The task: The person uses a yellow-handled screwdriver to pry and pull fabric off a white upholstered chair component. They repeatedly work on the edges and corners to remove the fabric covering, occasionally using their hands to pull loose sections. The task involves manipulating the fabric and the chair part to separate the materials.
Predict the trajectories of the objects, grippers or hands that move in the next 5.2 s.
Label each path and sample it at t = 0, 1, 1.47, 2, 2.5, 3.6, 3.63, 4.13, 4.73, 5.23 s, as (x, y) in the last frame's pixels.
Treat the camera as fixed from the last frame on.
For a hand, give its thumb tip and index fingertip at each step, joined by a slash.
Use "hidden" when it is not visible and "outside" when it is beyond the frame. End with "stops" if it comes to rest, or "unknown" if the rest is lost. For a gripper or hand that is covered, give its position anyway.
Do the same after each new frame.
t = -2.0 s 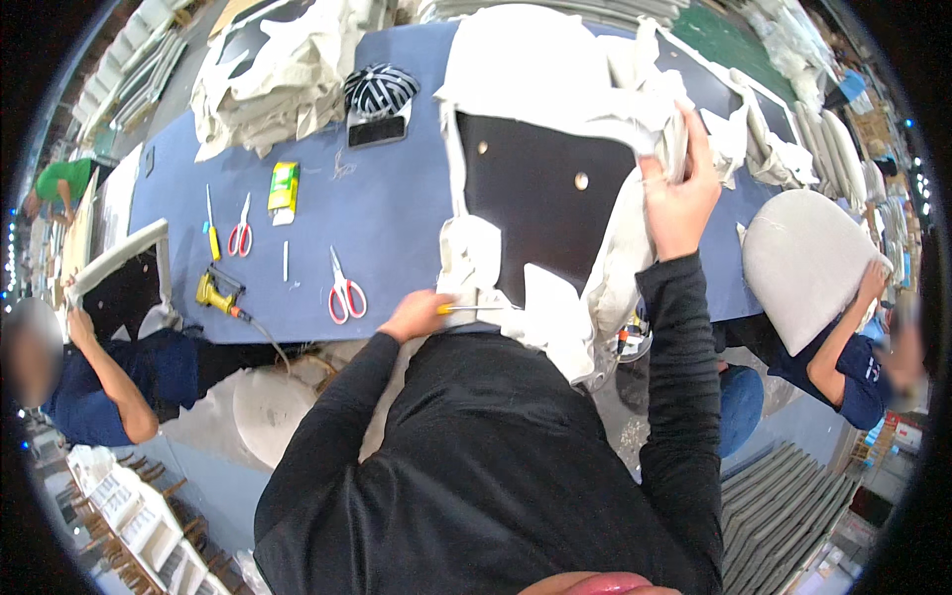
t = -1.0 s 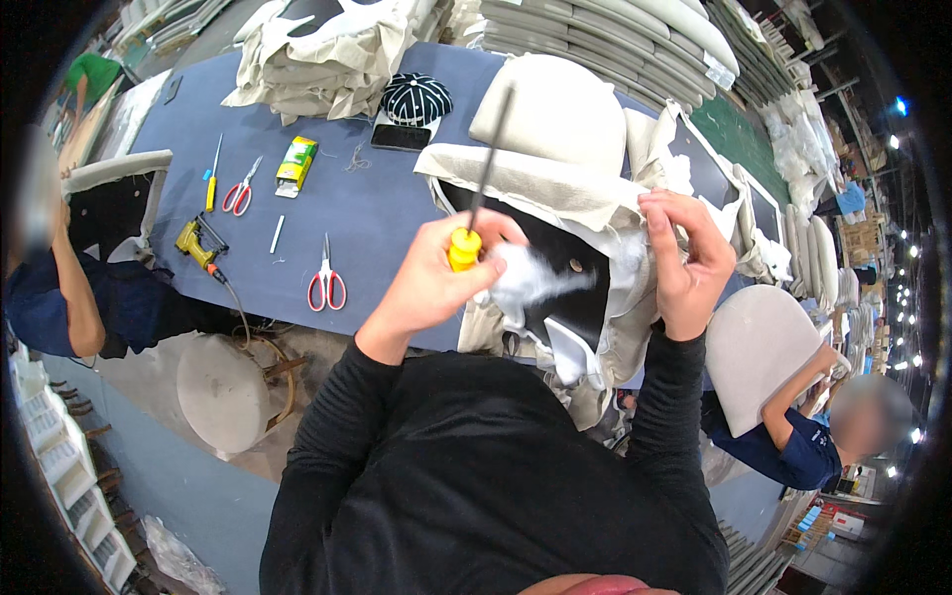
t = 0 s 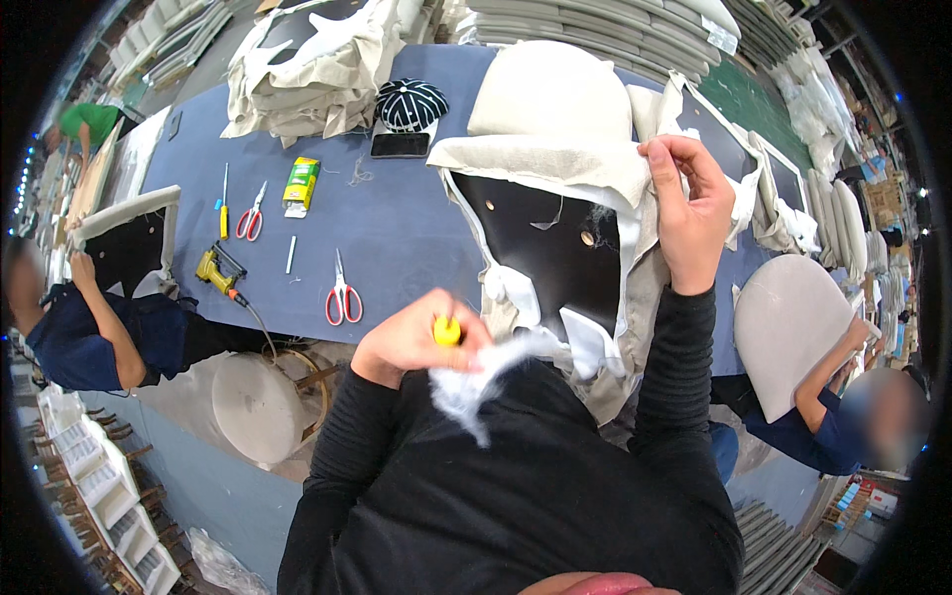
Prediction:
beige upholstered chair seat with black backing: (553, 253) (582, 270) (578, 283) (559, 268) (559, 248) (562, 249) (564, 251) (568, 289) (568, 289) (558, 258)
large yellow-handled screwdriver: (446, 327) (464, 151) (451, 183) (543, 246) (536, 271) (506, 259) (497, 246) (526, 191) (450, 222) (588, 229)
wad of white fiber stuffing: (476, 384) (578, 163) (555, 204) (601, 261) hidden (524, 295) (522, 286) (614, 254) (543, 277) (617, 283)
small ball of white fiber stuffing: hidden (673, 241) hidden hidden hidden hidden hidden hidden (712, 212) (693, 259)
left hand: (484, 364)/(475, 351) (544, 181)/(545, 126) (521, 200)/(526, 197) (559, 285)/(563, 265) (560, 274)/(565, 270) (541, 279)/(538, 292) (543, 272)/(542, 280) (602, 236)/(588, 225) (541, 268)/(542, 249) (623, 274)/(598, 243)
right hand: (653, 148)/(649, 146) (645, 267)/(654, 201) (611, 256)/(630, 241) (628, 218)/(638, 216) (649, 184)/(653, 196) (666, 190)/(668, 201) (666, 196)/(668, 206) (642, 218)/(644, 209) (704, 207)/(719, 165) (644, 233)/(650, 232)

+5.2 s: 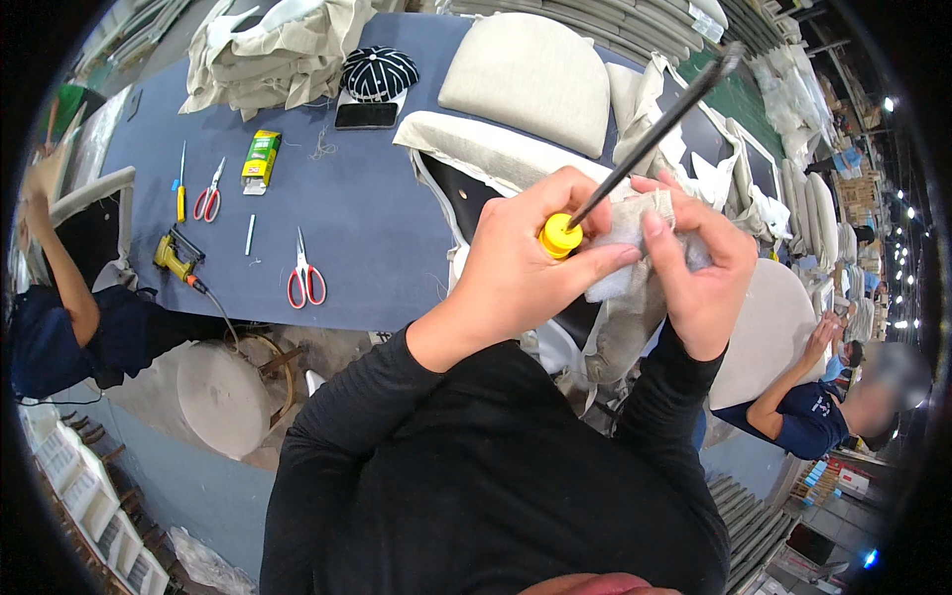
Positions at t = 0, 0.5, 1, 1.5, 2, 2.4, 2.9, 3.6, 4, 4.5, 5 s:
beige upholstered chair seat with black backing: (558, 245) (559, 236) (560, 235) (555, 236) (557, 235) (553, 230) (562, 227) (576, 238) (586, 242) (568, 259) (548, 286)
large yellow-handled screwdriver: (583, 211) (564, 231) (527, 280) (544, 271) (523, 283) (535, 282) (538, 279) (551, 287) (546, 268) (499, 317) (465, 345)
wad of white fiber stuffing: (613, 271) (595, 254) (615, 247) (621, 261) (623, 269) (634, 262) (633, 270) hidden hidden hidden hidden
small ball of white fiber stuffing: (695, 250) (694, 250) (709, 247) (708, 253) (706, 259) (704, 253) hidden hidden hidden (666, 313) (631, 331)
left hand: (619, 261)/(594, 228) (574, 262)/(561, 252) (505, 293)/(502, 295) (531, 281)/(524, 280) (499, 294)/(495, 289) (512, 292)/(511, 289) (524, 289)/(515, 285) (527, 294)/(518, 294) (526, 276)/(505, 280) (472, 322)/(462, 323) (460, 349)/(441, 345)
right hand: (644, 220)/(649, 218) (643, 222)/(660, 216) (664, 218)/(673, 208) (647, 257)/(668, 240) (677, 245)/(686, 216) (667, 227)/(679, 211) (648, 268)/(662, 246) (639, 314)/(650, 295) (721, 232)/(665, 194) (588, 351)/(613, 250) (575, 377)/(583, 289)

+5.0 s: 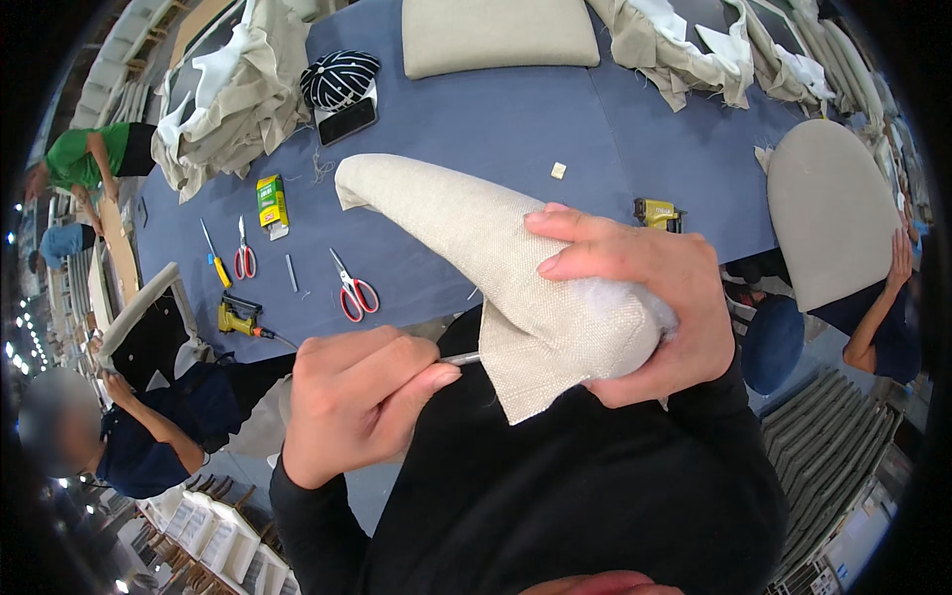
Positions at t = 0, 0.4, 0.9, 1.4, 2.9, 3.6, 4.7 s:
beige upholstered chair seat with black backing: (528, 268) (522, 268) (508, 278) (504, 266) (516, 271) (509, 281) (508, 289)
large yellow-handled screwdriver: (454, 360) (440, 368) (450, 378) (453, 372) (469, 375) (465, 398) (458, 374)
small ball of white fiber stuffing: (643, 302) (649, 290) (630, 304) (636, 283) (651, 299) (642, 314) (639, 313)
left hand: (449, 367)/(427, 369) (432, 374)/(412, 379) (450, 383)/(430, 384) (442, 382)/(419, 386) (460, 385)/(437, 391) (462, 405)/(442, 414) (461, 378)/(432, 370)
right hand: (588, 367)/(552, 274) (602, 359)/(555, 267) (586, 370)/(527, 274) (588, 355)/(525, 260) (605, 358)/(544, 266) (594, 370)/(538, 271) (600, 381)/(538, 276)

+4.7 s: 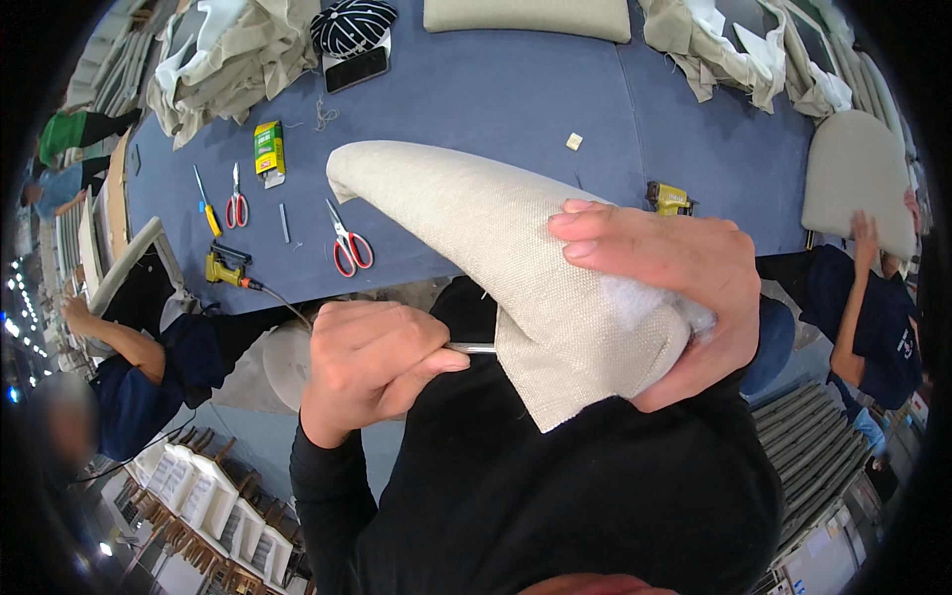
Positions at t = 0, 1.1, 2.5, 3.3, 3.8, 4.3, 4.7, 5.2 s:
beige upholstered chair seat with black backing: (524, 260) (535, 248) (594, 196) (594, 196) (594, 196) (594, 196) (607, 170) (600, 158)
large yellow-handled screwdriver: (464, 348) (441, 361) (568, 41) (627, 83) (673, 88) (563, 36) (549, 37) (448, 213)
small ball of white fiber stuffing: (669, 308) (685, 284) (755, 175) (765, 145) (792, 177) (809, 184) (775, 201) (774, 204)
small tuft of white fiber stuffing: hidden hidden (636, 32) (674, 63) (720, 100) (638, 43) (630, 45) (575, 232)
left hand: (468, 352)/(436, 342) (429, 382)/(405, 368) (599, 53)/(593, 36) (655, 80)/(634, 81) (687, 116)/(660, 99) (622, 52)/(606, 63) (604, 51)/(598, 54) (551, 240)/(545, 219)
right hand: (615, 371)/(573, 255) (619, 361)/(595, 231) (684, 138)/(686, 106) (682, 101)/(698, 93) (763, 139)/(747, 131) (835, 123)/(822, 102) (762, 272)/(726, 123) (643, 254)/(700, 177)

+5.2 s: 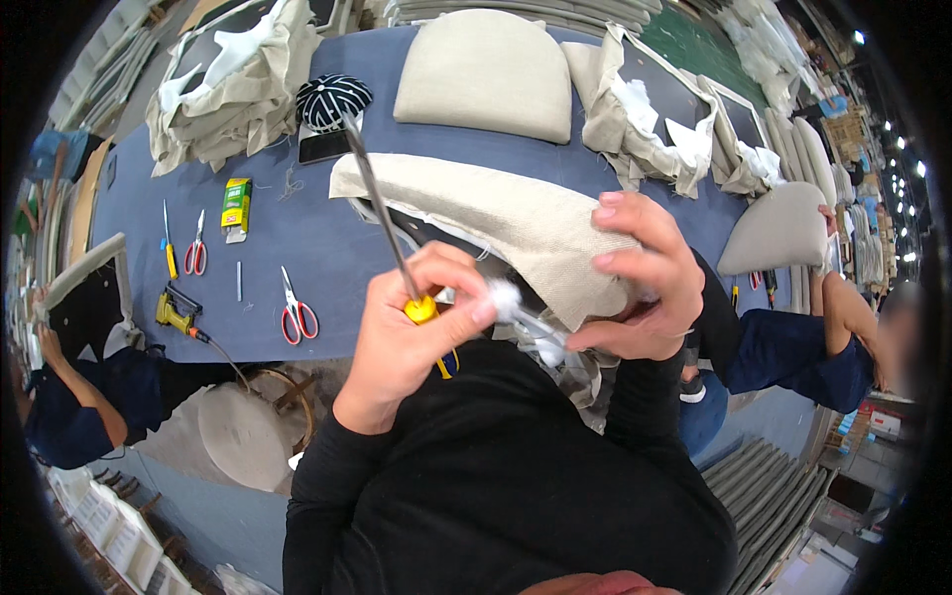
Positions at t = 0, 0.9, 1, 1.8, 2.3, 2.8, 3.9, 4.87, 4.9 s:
beige upholstered chair seat with black backing: (528, 245) (509, 251) (509, 250) (503, 246) (503, 237) (499, 277) (484, 305) (466, 334) (465, 339)
large yellow-handled screwdriver: (408, 280) (496, 317) (501, 315) (506, 302) (510, 303) (465, 371) (447, 393) (308, 377) (318, 356)
small ball of white fiber stuffing: (659, 264) (656, 268) (660, 263) (658, 262) (658, 268) (641, 336) (622, 363) (599, 351) (595, 343)
left hand: (486, 305)/(481, 289) (475, 330)/(479, 313) (474, 333)/(478, 315) (476, 326)/(481, 305) (473, 327)/(482, 306) (442, 386)/(455, 355) (426, 405)/(438, 372) (339, 395)/(337, 377) (344, 378)/(339, 363)
right hand: (557, 315)/(597, 251) (589, 260)/(603, 242) (597, 253)/(609, 238) (600, 257)/(605, 241) (598, 293)/(608, 241) (571, 410)/(583, 317) (542, 432)/(583, 322) (553, 425)/(522, 336) (552, 422)/(517, 332)

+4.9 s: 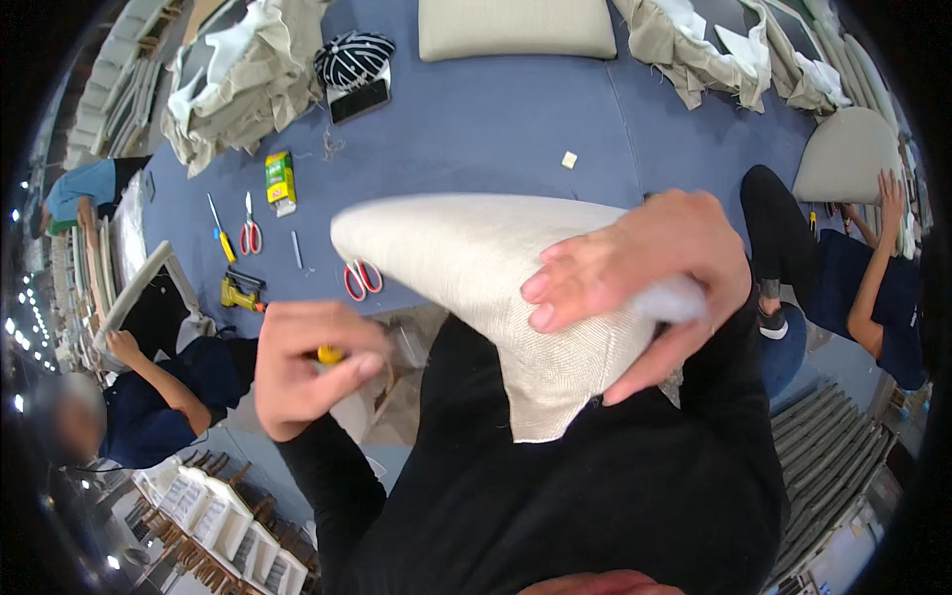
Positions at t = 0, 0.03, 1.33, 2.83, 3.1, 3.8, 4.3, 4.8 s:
beige upholstered chair seat with black backing: (513, 283) (512, 290) (517, 241) (517, 241) (517, 241) (477, 226) (450, 216) (479, 272)
large yellow-handled screwdriver: (345, 351) (352, 328) (403, 87) (407, 13) outside (404, 43) (418, 82) (363, 54)
small ball of white fiber stuffing: (669, 302) (663, 291) (675, 52) (404, 110) (373, 73) hidden hidden (337, 143)
left hand: (378, 365)/(377, 345) (381, 347)/(377, 331) (477, 73)/(483, 76) (394, 138)/(387, 115) (402, 241)/(355, 143) unknown
right hand: (617, 388)/(566, 291) (615, 386)/(560, 287) (672, 49)/(651, 40) (381, 115)/(405, 95) (354, 63)/(383, 54) unknown

